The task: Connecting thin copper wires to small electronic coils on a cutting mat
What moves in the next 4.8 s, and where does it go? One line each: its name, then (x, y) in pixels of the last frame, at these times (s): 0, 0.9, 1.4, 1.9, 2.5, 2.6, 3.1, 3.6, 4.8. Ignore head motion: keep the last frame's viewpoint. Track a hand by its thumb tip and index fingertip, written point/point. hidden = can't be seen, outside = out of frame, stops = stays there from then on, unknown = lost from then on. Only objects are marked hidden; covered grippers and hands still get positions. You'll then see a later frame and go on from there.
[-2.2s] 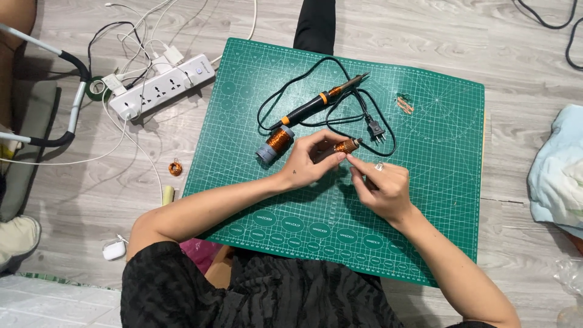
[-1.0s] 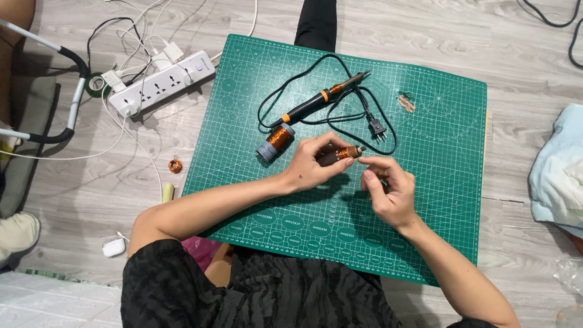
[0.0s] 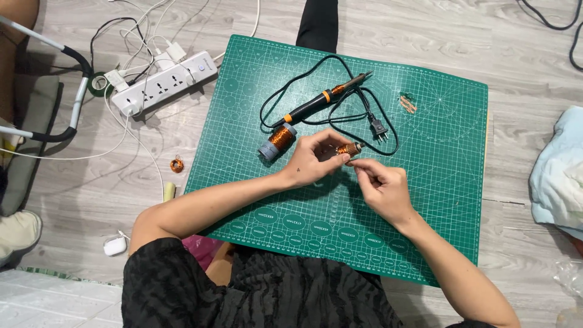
brown cylinder wound with copper wire: (343, 150) (350, 176) (349, 180) (346, 163) (342, 157) (343, 163) (346, 184) (348, 184) (343, 158)
left hand: (347, 156)/(349, 142) (351, 182)/(354, 157) (352, 189)/(355, 172) (350, 171)/(347, 159) (345, 162)/(345, 150) (347, 166)/(346, 155) (351, 190)/(352, 174) (352, 190)/(354, 170) (349, 163)/(349, 148)
right hand: (359, 167)/(350, 165) (360, 161)/(357, 160) (360, 163)/(363, 165) (356, 167)/(356, 169) (353, 172)/(345, 174) (353, 177)/(347, 176) (362, 169)/(350, 163) (362, 164)/(353, 159) (360, 168)/(353, 171)

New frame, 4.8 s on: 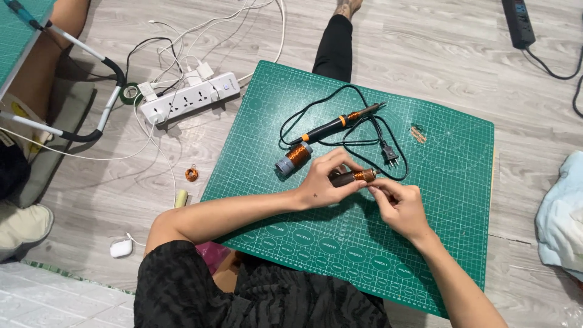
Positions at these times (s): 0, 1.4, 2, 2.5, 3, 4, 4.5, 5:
brown cylinder wound with copper wire: (357, 176) (359, 199) (360, 176) (360, 188) (361, 190) (363, 205) (364, 201) (362, 196)
left hand: (363, 181)/(364, 167) (364, 207)/(367, 191) (362, 184)/(362, 169) (363, 194)/(363, 179) (364, 195)/(366, 182) (359, 210)/(365, 202) (362, 204)/(365, 195) (357, 200)/(360, 189)
right hand: (373, 187)/(366, 189) (372, 188)/(374, 191) (374, 185)/(372, 186) (377, 194)/(367, 189) (383, 197)/(364, 185) (378, 181)/(376, 181) stops

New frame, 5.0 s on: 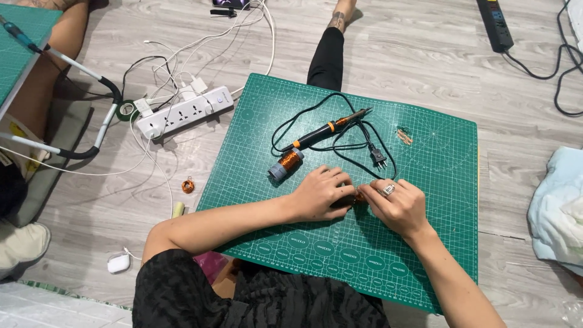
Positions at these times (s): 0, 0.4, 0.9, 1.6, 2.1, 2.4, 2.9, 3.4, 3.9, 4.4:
brown cylinder wound with copper wire: (353, 200) (350, 194) (348, 183) (352, 182) (359, 206) (355, 194) (342, 165) (343, 161) (335, 159) (335, 159)
left hand: (348, 204)/(351, 193) (349, 201)/(352, 185) (347, 193)/(347, 178) (351, 192)/(351, 176) (355, 211)/(359, 200) (354, 202)/(359, 179) (346, 175)/(344, 156) (343, 166)/(345, 152) (345, 165)/(348, 154) (345, 165)/(349, 158)
right hand: (364, 185)/(367, 188) (362, 186)/(364, 189) (359, 186)/(361, 190) (370, 190)/(359, 186) (366, 180)/(366, 181) (366, 180)/(368, 184) (361, 180)/(357, 182) (367, 178)/(361, 179) (362, 185)/(365, 170) (365, 181)/(374, 165)

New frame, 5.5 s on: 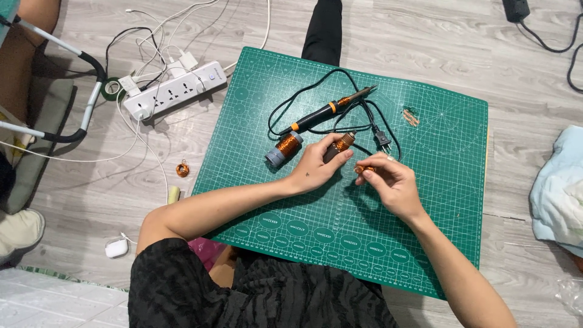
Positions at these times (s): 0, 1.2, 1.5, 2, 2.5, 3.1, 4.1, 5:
brown cylinder wound with copper wire: (340, 146) (337, 149) (332, 140) (334, 140) (337, 144) (340, 148) (334, 140) (327, 133)
small copper ring coil: (363, 169) (377, 158) (380, 158) (351, 184) (368, 176) (390, 154) (389, 151) (378, 160)
left hand: (350, 151)/(352, 143) (351, 154)/(354, 144) (341, 144)/(345, 134) (341, 144)/(346, 135) (344, 147)/(351, 137) (347, 153)/(356, 147) (343, 143)/(351, 136) (330, 127)/(340, 128)
right hand: (364, 171)/(358, 164) (378, 156)/(378, 151) (385, 159)/(380, 153) (356, 187)/(352, 183) (355, 176)/(360, 173) (393, 150)/(398, 145) (392, 153)/(399, 142) (373, 164)/(377, 152)

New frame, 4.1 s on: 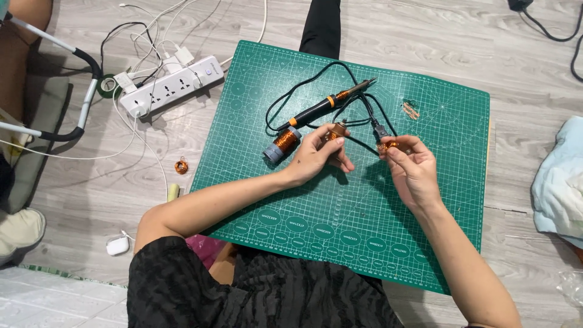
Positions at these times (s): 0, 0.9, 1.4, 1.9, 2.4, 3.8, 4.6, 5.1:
brown cylinder wound with copper wire: (332, 136) (325, 129) (345, 153) (336, 140) (338, 144) (334, 140) (334, 146) (331, 145)
small copper ring coil: (388, 147) (377, 156) (382, 151) (366, 177) (368, 160) (394, 147) (391, 148) (393, 143)
left hand: (341, 139)/(349, 132) (328, 123)/(339, 124) (354, 160)/(361, 154) (343, 141)/(351, 142) (342, 149)/(352, 147) (341, 141)/(347, 139) (345, 150)/(348, 146) (347, 150)/(344, 144)
right hand: (391, 149)/(398, 137) (372, 159)/(376, 148) (384, 151)/(389, 142) (366, 174)/(367, 166) (377, 158)/(383, 153) (386, 151)/(393, 138) (384, 147)/(392, 141) (396, 147)/(405, 133)

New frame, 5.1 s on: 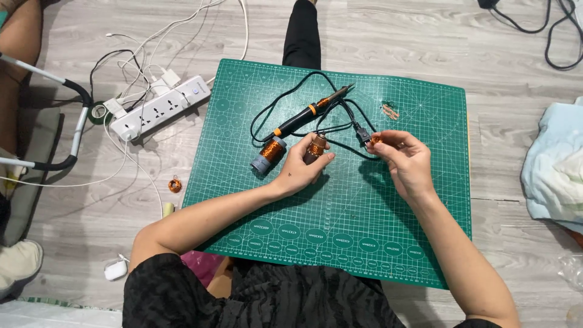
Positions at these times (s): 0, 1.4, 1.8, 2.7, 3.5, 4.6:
brown cylinder wound with copper wire: (314, 149) (299, 141) (302, 142) (307, 144) (309, 144) (303, 140)
small copper ring coil: (373, 142) (363, 154) (379, 141) (373, 156) hidden hidden
left hand: (329, 153)/(327, 147) (315, 142)/(313, 136) (318, 146)/(315, 137) (321, 148)/(319, 139) (320, 148)/(322, 138) (316, 141)/(315, 132)
right hand: (376, 146)/(383, 132) (365, 160)/(361, 134) (371, 147)/(389, 125) (388, 157)/(367, 143) (372, 152)/(359, 151) (413, 140)/(414, 127)

